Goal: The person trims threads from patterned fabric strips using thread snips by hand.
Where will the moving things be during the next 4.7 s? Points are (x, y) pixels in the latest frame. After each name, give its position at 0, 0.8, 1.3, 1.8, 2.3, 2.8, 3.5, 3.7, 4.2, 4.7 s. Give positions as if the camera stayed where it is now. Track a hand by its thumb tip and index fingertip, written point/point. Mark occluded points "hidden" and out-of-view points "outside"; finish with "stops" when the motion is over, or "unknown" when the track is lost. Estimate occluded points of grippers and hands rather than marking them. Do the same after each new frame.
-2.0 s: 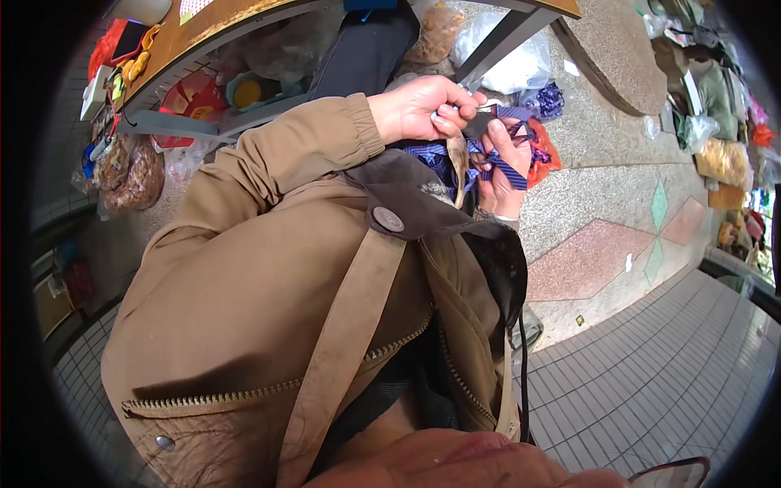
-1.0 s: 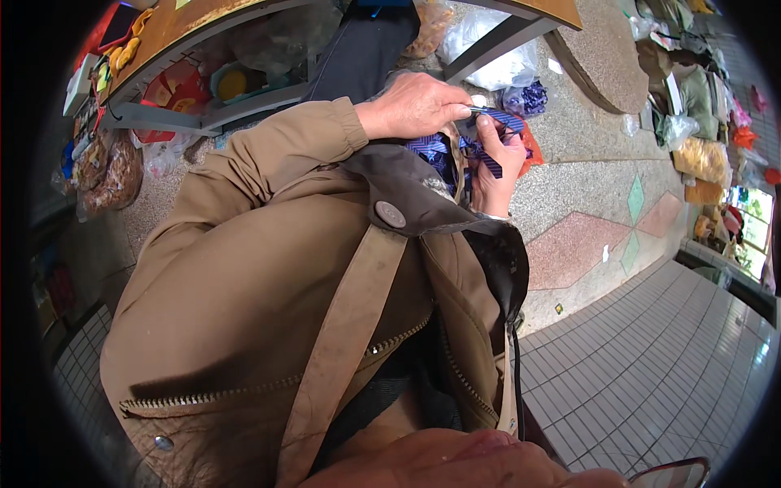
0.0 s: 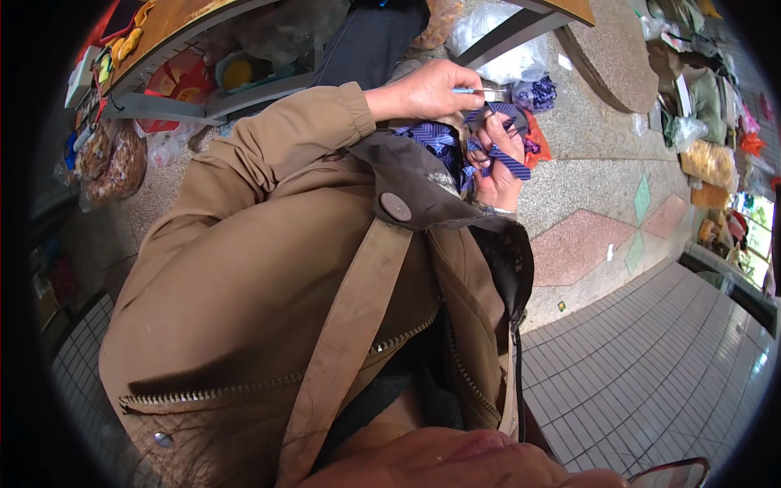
light blue thread snips: (476, 91) (479, 100) (460, 96) (472, 102) (469, 100) (469, 103) (467, 103) (466, 103) (471, 77) (518, 82)
bunch of blue striped fabric strips: (500, 137) (501, 137) (511, 139) (507, 140) (505, 137) (502, 139) (502, 138) (501, 138) (505, 132) (519, 122)
left hand: (480, 105)/(473, 101) (478, 105)/(474, 97) (462, 104)/(459, 97) (465, 107)/(464, 99) (460, 104)/(460, 97) (459, 104)/(458, 99) (461, 108)/(457, 102) (460, 107)/(455, 102) (475, 87)/(471, 80) (522, 89)/(532, 88)
right hand: (494, 115)/(491, 119) (491, 114)/(492, 118) (519, 119)/(515, 120) (511, 115)/(504, 118) (513, 116)/(507, 119) (508, 113)/(502, 119) (509, 114)/(502, 119) (508, 113)/(500, 118) (514, 110)/(502, 109) (516, 94)/(512, 96)

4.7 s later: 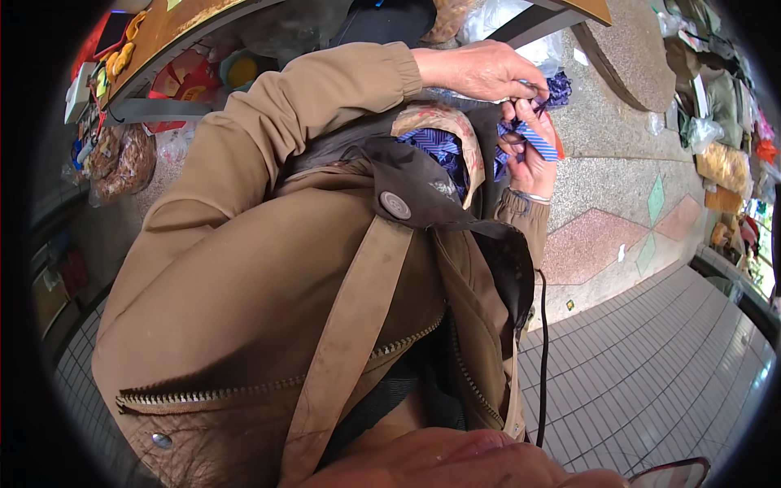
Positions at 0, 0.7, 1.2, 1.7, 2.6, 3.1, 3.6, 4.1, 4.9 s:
light blue thread snips: (527, 85) (515, 48) (505, 48) (506, 69) (491, 74) (495, 101) (482, 73) (483, 87) (486, 88)
bunch of blue striped fabric strips: (527, 129) (535, 106) (512, 98) (511, 112) (497, 116) (506, 120) stops
left hand: (531, 94)/(542, 93) (526, 71)/(523, 79) (514, 76)/(511, 71) (501, 76)/(504, 70) (491, 78)/(492, 71) (482, 92)/(495, 85) (489, 79)/(483, 71) (489, 95)/(477, 90) (486, 92)/(476, 89)
right hand: (524, 100)/(520, 100) (549, 84)/(535, 82) (512, 77)/(514, 75) (503, 91)/(500, 91) (485, 99)/(487, 97) (503, 97)/(498, 95) (503, 101)/(502, 97) (499, 103)/(496, 101) (508, 103)/(498, 105)

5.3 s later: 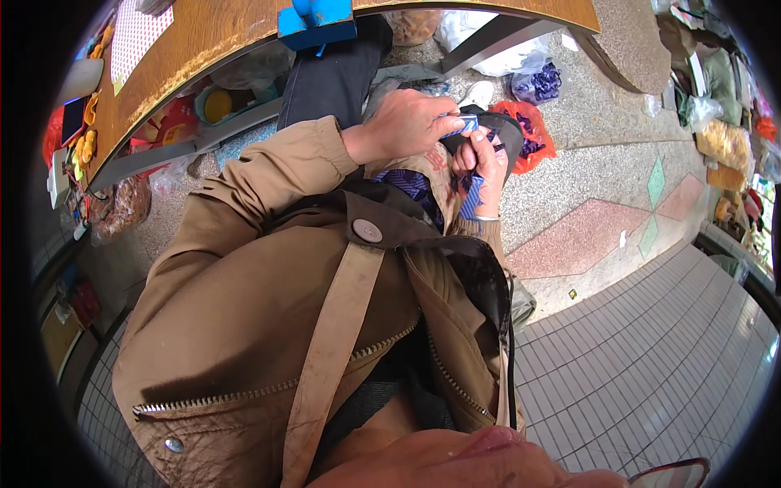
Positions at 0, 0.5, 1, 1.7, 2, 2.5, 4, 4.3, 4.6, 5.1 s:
light blue thread snips: (459, 117) (461, 118) (441, 105) (438, 92) (445, 54) outside (454, 110) (456, 112) (463, 118) (464, 116)
single blue striped fabric strip: (466, 126) (460, 128) (451, 124) (461, 111) (485, 52) outside hidden hidden hidden hidden
left hand: (459, 123)/(449, 116) (458, 121)/(451, 119) (457, 121)/(453, 124) (461, 107)/(456, 110) (470, 64)/(460, 60) outside (468, 124)/(461, 128) (463, 121)/(459, 109) stops
right hand: (480, 131)/(469, 133) (480, 132)/(469, 134) (478, 130)/(475, 121) (480, 123)/(478, 126) (490, 126)/(488, 135) (490, 124)/(488, 133) (480, 130)/(481, 123) (482, 130)/(479, 129) stops

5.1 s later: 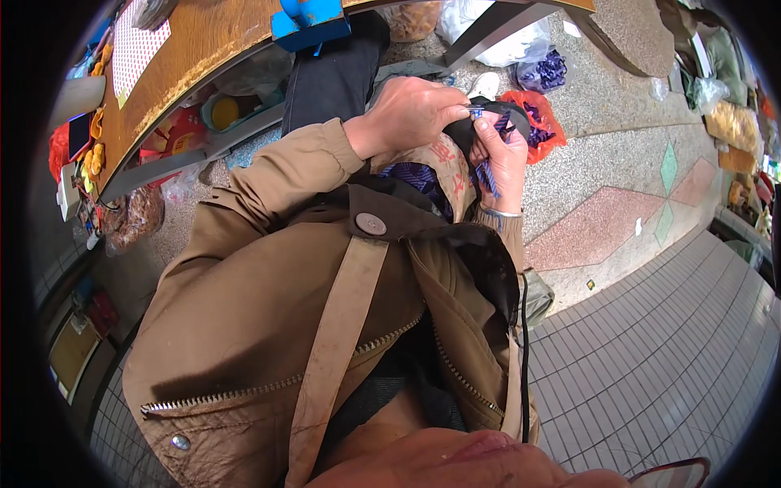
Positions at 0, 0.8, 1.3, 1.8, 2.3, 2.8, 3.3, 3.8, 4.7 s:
light blue thread snips: (466, 106) (456, 110) (467, 115) (464, 77) (466, 80) (467, 81) (459, 81) (471, 112) (457, 96)
bunch of blue striped fabric strips: (492, 142) (498, 138) (494, 141) (495, 131) (503, 127) (501, 140) (483, 136) (477, 126) (489, 147)
left hand: (460, 113)/(461, 105) (458, 119)/(454, 107) (459, 123)/(458, 114) (473, 85)/(473, 71) (483, 97)/(479, 99) (476, 103)/(473, 100) (467, 106)/(463, 102) (460, 110)/(471, 107) (462, 102)/(452, 98)
right hand: (482, 119)/(479, 116) (511, 117)/(503, 123) (506, 114)/(498, 124) (489, 115)/(489, 119) (504, 109)/(507, 105) (502, 116)/(494, 114) (485, 107)/(486, 116) (471, 111)/(479, 113) (486, 118)/(487, 120)

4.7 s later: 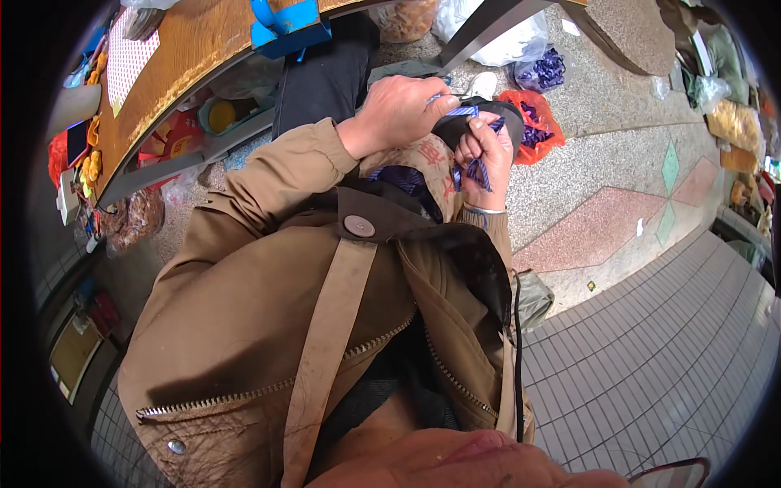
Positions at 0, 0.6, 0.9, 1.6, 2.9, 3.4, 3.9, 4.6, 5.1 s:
light blue thread snips: (445, 98) (456, 106) (444, 99) outside (453, 96) (453, 90) (457, 98) (464, 106) (466, 105)
bunch of blue striped fabric strips: (480, 149) (478, 152) (477, 154) (482, 160) (490, 136) (474, 116) (487, 126) (490, 128) (484, 123)
single blue striped fabric strip: (463, 112) (463, 110) (463, 108) outside hidden hidden hidden hidden hidden
left hand: (451, 103)/(441, 99) (454, 112)/(447, 110) (457, 110)/(452, 103) outside (460, 113)/(460, 110) (454, 98)/(452, 92) (463, 106)/(462, 92) (455, 110)/(458, 104) (458, 108)/(460, 105)

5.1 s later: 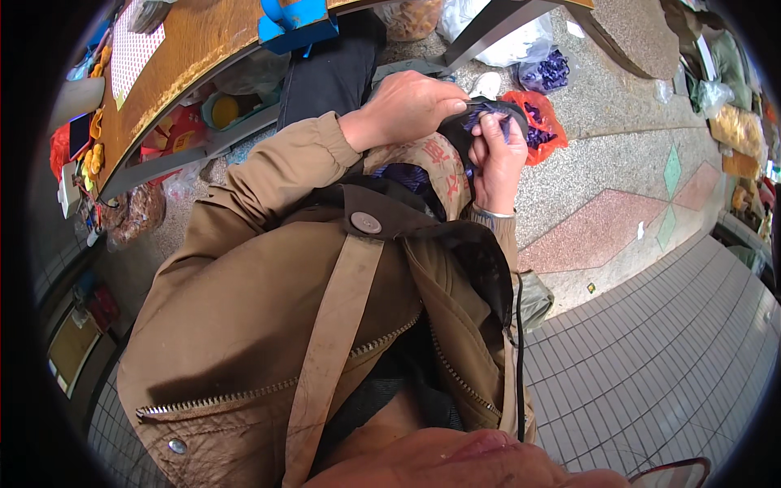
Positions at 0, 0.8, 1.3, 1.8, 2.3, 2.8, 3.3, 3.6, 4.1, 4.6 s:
light blue thread snips: (470, 104) (470, 118) (459, 115) (461, 116) (450, 95) (470, 100) (458, 79) (465, 91) (460, 84) (447, 95)
bunch of blue striped fabric strips: (488, 122) (487, 138) (485, 137) (482, 136) (482, 131) (481, 149) (487, 122) (487, 119) (475, 112) (486, 126)
left hand: (462, 106)/(464, 103) (458, 124)/(464, 115) (451, 124)/(453, 115) (451, 122)/(453, 117) (456, 104)/(460, 91) (476, 110)/(474, 106) (469, 106)/(473, 108) (475, 105)/(469, 99) (446, 89)/(450, 82) (460, 104)/(463, 95)
right hand: (484, 118)/(483, 120) (500, 114)/(491, 117) (501, 111)/(490, 120) (498, 110)/(486, 119) (492, 113)/(487, 117) (500, 115)/(483, 117) (493, 113)/(487, 112) (479, 106)/(485, 101) (467, 109)/(465, 113) (480, 115)/(479, 113)

